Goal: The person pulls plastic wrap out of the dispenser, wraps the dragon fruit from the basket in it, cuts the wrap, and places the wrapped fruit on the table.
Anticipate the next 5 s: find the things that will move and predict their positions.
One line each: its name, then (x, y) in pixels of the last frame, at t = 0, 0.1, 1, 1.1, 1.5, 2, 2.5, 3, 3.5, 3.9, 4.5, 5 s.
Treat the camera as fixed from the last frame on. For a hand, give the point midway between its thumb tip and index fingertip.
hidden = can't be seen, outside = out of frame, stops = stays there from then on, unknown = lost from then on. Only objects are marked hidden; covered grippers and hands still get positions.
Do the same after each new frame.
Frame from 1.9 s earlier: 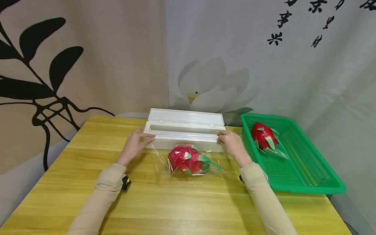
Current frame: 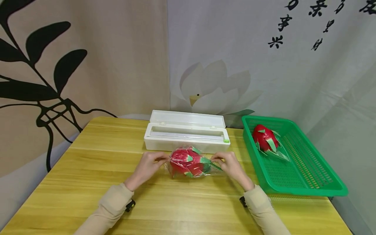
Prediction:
right hand: (208, 160) (207, 160) (212, 163) (213, 163) (215, 165) (214, 161) (215, 162) (210, 170) (209, 164) (209, 161) (210, 166) (209, 164)

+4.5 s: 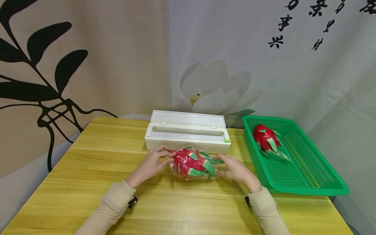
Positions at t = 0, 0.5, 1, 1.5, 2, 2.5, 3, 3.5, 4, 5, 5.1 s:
red dragon fruit with green leaves: (192, 163) (191, 165) (189, 169) (189, 168) (190, 169) (192, 169) (193, 170) (194, 171) (192, 171) (151, 165) (144, 164)
clear plastic wrap sheet: (193, 164) (193, 165) (192, 169) (191, 169) (192, 170) (195, 170) (198, 172) (199, 172) (198, 173) (156, 164) (149, 163)
left hand: (171, 158) (170, 163) (168, 159) (168, 160) (169, 159) (173, 154) (195, 168) (194, 176) (190, 176) (150, 168) (143, 167)
right hand: (210, 166) (210, 164) (207, 168) (210, 165) (211, 167) (214, 164) (243, 144) (243, 147) stops

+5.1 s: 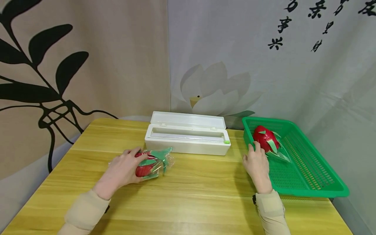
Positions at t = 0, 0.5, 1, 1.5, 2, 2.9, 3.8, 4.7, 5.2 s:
red dragon fruit with green leaves: (144, 164) (119, 162) (101, 152) (99, 150) (94, 151) stops
clear plastic wrap sheet: (149, 164) (124, 160) (105, 151) (102, 149) (94, 152) stops
left hand: (143, 168) (118, 163) (102, 153) (105, 148) (125, 135) (154, 136) (160, 138) (158, 130) (160, 126)

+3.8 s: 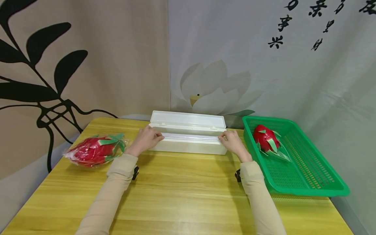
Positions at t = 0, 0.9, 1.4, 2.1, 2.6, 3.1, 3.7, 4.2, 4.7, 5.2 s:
clear plastic wrap sheet: (190, 137) (190, 133) (191, 131) (191, 128) (192, 126) (192, 124) (192, 121) (194, 120) (195, 118) (195, 117)
left hand: (160, 137) (158, 129) (159, 126) (158, 122) (158, 118) (158, 115) (158, 110) (159, 108) (160, 106) (159, 102)
right hand: (216, 138) (215, 133) (216, 129) (219, 124) (220, 121) (222, 118) (223, 114) (224, 110) (225, 108) (228, 104)

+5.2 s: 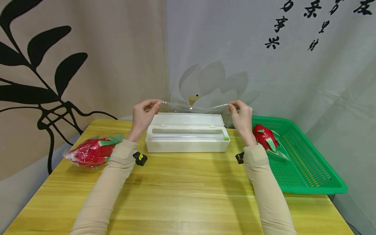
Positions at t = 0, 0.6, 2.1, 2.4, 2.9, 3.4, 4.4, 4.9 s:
clear plastic wrap sheet: (193, 117) (193, 114) (193, 107) (194, 106) (194, 104) (194, 101) stops
left hand: (157, 103) (157, 99) (151, 89) (151, 86) (150, 82) (148, 78) (149, 70) (145, 73)
right hand: (225, 104) (228, 100) (233, 91) (234, 89) (236, 85) (238, 82) (245, 75) (247, 81)

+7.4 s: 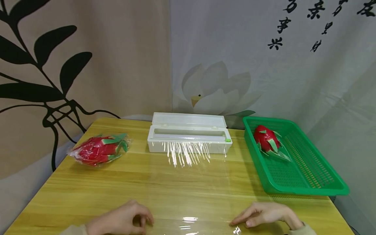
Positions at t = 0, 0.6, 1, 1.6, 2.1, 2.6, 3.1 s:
right hand: (236, 222) (243, 217) (253, 150) (265, 127) (261, 134) stops

